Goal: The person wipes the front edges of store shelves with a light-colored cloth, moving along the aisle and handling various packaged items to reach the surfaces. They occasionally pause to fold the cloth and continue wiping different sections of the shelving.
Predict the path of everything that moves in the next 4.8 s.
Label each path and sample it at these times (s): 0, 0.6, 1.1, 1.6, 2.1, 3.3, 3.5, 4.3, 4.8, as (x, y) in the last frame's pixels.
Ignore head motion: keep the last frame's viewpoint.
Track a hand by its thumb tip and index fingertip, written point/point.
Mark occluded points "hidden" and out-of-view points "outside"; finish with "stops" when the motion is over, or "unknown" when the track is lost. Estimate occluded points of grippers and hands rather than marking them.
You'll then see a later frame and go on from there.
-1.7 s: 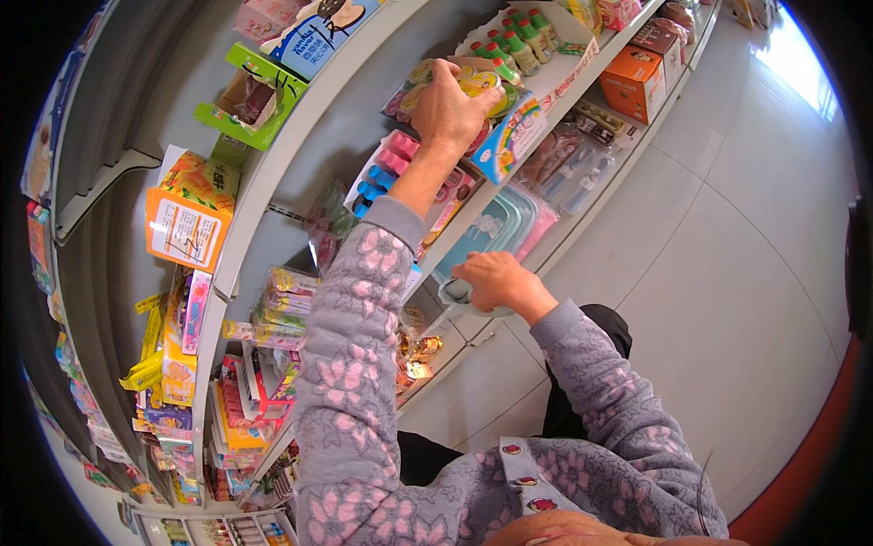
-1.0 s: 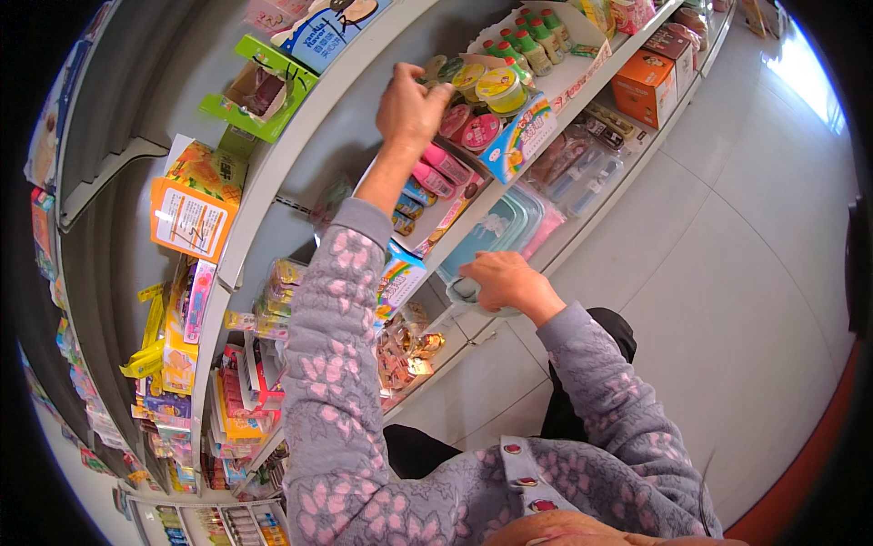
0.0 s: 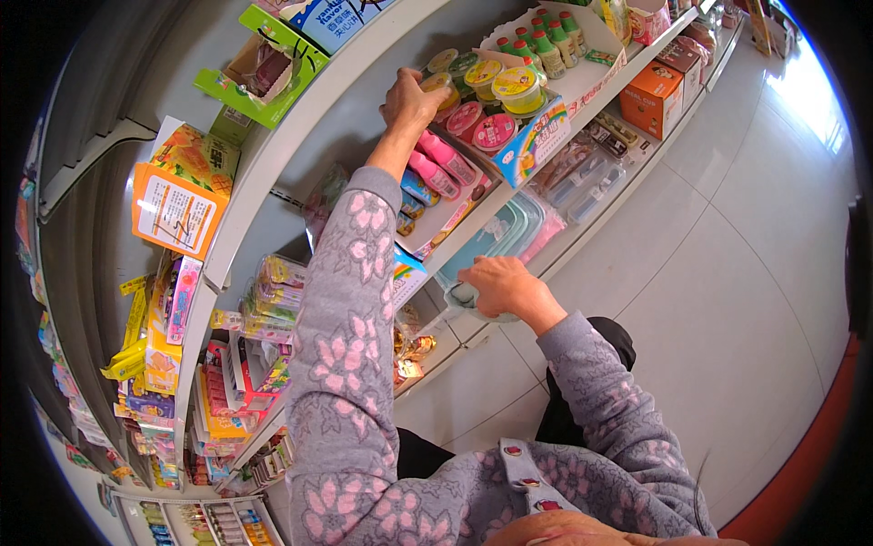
yellow-lidded jelly cup: (439, 90) (473, 117) (483, 115) stops
yellow-lidded jelly cup: (483, 75) (483, 75) (483, 75) (492, 67) hidden (487, 77) (487, 77) (474, 61) (446, 102)
left hand: (449, 91)/(416, 76) (487, 129)/(451, 101) (500, 128)/(465, 98) (511, 79)/(492, 49) (541, 91)/(526, 68) (448, 67)/(439, 48) (469, 73)/(472, 32) (472, 71)/(470, 30) (442, 117)/(444, 71)

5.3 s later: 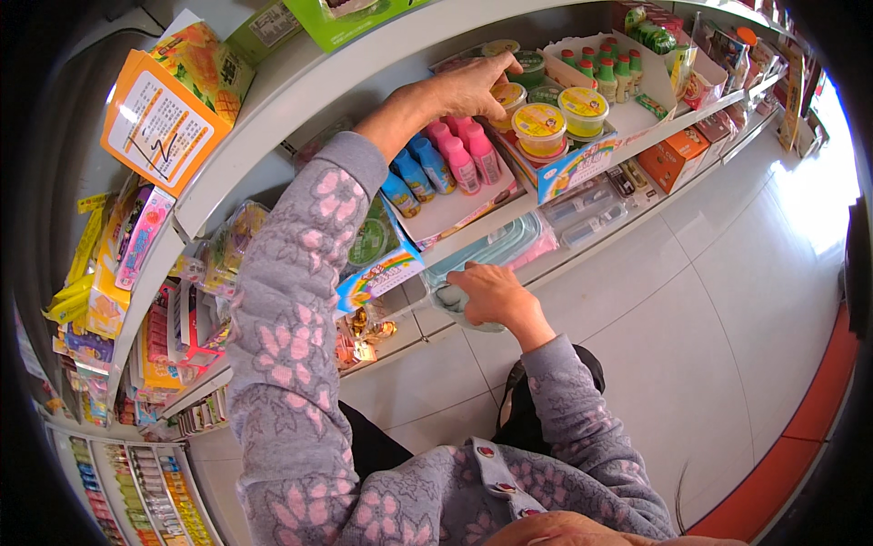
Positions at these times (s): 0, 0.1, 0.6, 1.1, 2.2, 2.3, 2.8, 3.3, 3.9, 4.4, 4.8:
light gray-green cloth: (453, 299) (453, 298) (439, 301) stops
green-lidded jelly cup: (528, 67) (528, 67) (528, 67) hidden (546, 84) stops
yellow-lidded jelly cup: (501, 49) (501, 49) (501, 49) (501, 49) (501, 49) (501, 49) (501, 49) (504, 55) (513, 62) (514, 70) (515, 69)
left hand: (503, 119)/(515, 76) (499, 118)/(513, 76) (506, 86)/(505, 49) (541, 72)/(506, 39) (563, 77)/(529, 60) (560, 70)/(530, 64) (504, 40)/(490, 36) (517, 61)/(499, 29) (521, 64)/(508, 30) (515, 68)/(508, 43) (509, 69)/(529, 53)
right hand: (476, 304)/(457, 287) (475, 304)/(456, 286) (464, 305)/(444, 287) stops

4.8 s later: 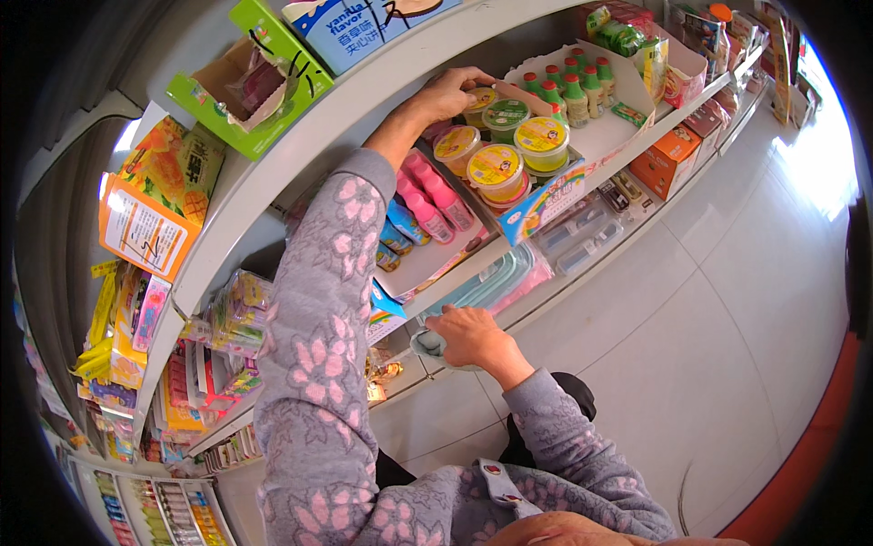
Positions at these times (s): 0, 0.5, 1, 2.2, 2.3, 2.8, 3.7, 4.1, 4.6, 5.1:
light gray-green cloth: (430, 343) (425, 339) (441, 382) (445, 477) (448, 477) (471, 472) (478, 483) (425, 492) (361, 492) (348, 472)
left hand: (476, 103)/(495, 83) (423, 106)/(433, 90) (429, 384)/(421, 348) (438, 460)/(451, 458) (442, 457)/(453, 457) (463, 468)/(465, 463) (462, 482)/(465, 476) (413, 485)/(412, 479) (349, 491)/(348, 486) (334, 454)/(330, 442)
right hand: (452, 343)/(438, 332) (454, 355)/(431, 330) (423, 382)/(403, 355) (454, 486)/(441, 475) (457, 484)/(442, 472) (475, 481)/(456, 469) (483, 491)/(461, 484) (434, 495)/(413, 488) (370, 482)/(353, 485) (352, 471)/(339, 467)

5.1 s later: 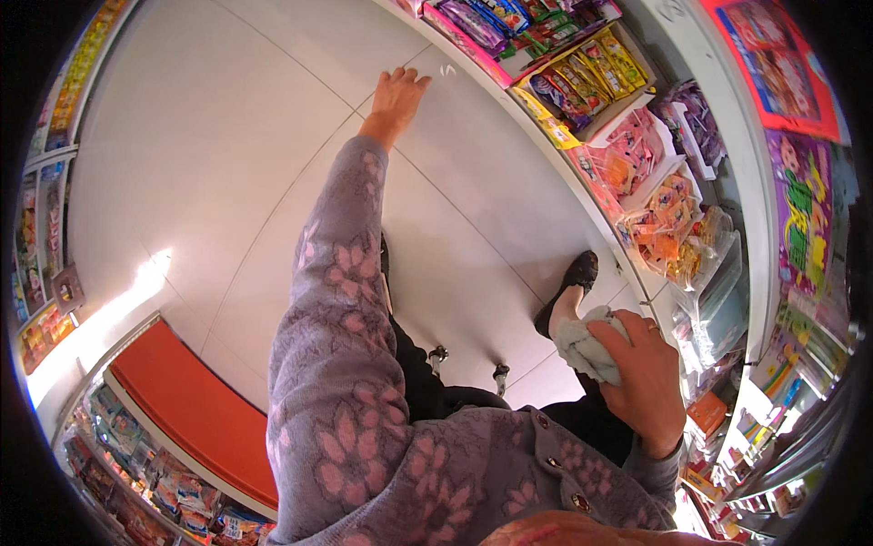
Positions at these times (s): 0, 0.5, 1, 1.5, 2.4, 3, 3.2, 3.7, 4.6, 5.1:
light gray-green cloth: (589, 345) (584, 327) (580, 328) (581, 329) (573, 332) (612, 273) (625, 280) (628, 295) (578, 250) (532, 249)
small yellow scrap: (447, 70) (431, 70) (415, 72) (399, 73) hidden hidden (556, 245) (550, 286) (498, 317) (496, 257)
left hand: (409, 94)/(428, 79) (435, 78)/(449, 69) (431, 80)/(435, 75) (396, 74)/(394, 74) (439, 132)/(440, 125) (547, 191)/(547, 182) (534, 218)/(541, 212) (538, 272)/(546, 269) (477, 307)/(489, 303) (468, 269)/(482, 266)
right hand: (609, 373)/(596, 329) (599, 362)/(593, 309) (594, 361)/(588, 307) (592, 362)/(586, 308) (590, 363)/(583, 312) (607, 298)/(625, 240) (617, 298)/(645, 244) (611, 310)/(649, 266) (586, 268)/(595, 244) (546, 269)/(539, 239)

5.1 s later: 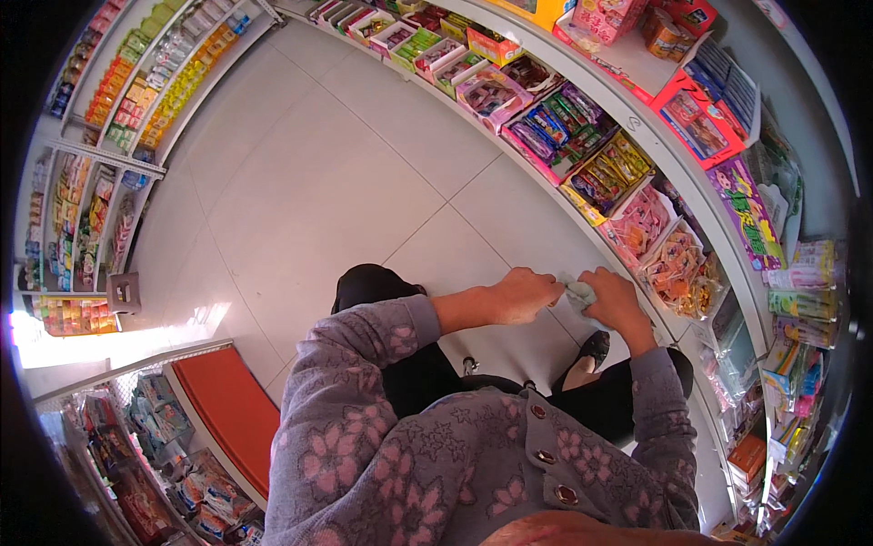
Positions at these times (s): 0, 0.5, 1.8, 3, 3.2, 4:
light gray-green cloth: (580, 293) (575, 320) (516, 358) hidden hidden (341, 111)
small yellow scrap: (557, 291) (513, 211) (570, 308) hidden hidden hidden
left hand: (538, 303)/(547, 301) (512, 218)/(516, 216) (573, 309)/(572, 310) (350, 486)/(351, 486) (366, 517)/(373, 519) (406, 495)/(418, 500)
right hand: (590, 307)/(584, 286) (580, 334)/(577, 305) (529, 361)/(530, 344) (650, 313)/(629, 269) (597, 249)/(583, 218) (370, 113)/(350, 102)

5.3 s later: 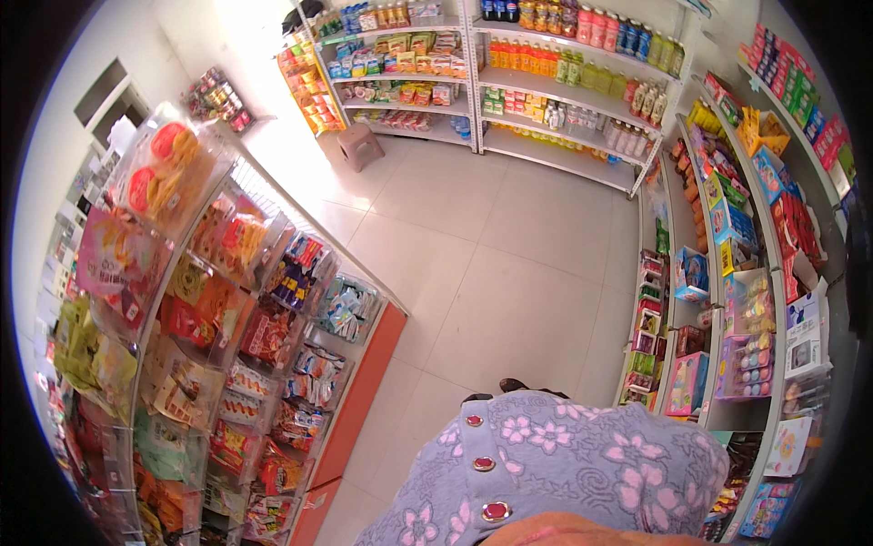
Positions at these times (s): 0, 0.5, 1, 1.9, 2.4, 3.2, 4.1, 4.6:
light gray-green cloth: hidden hidden hidden (454, 345) (416, 351) hidden (301, 464) hidden
left hand: (417, 447)/(414, 450) (420, 418)/(417, 423) (459, 473)/(460, 476) (463, 512)/(467, 514) (432, 505)/(436, 507) (398, 511)/(403, 513) outside outside
right hand: (597, 413)/(597, 408) (565, 377)/(564, 372) (572, 341)/(571, 337) (469, 351)/(463, 339) (431, 357)/(428, 346) (368, 382)/(363, 375) (309, 459)/(302, 457) (301, 491)/(298, 484)

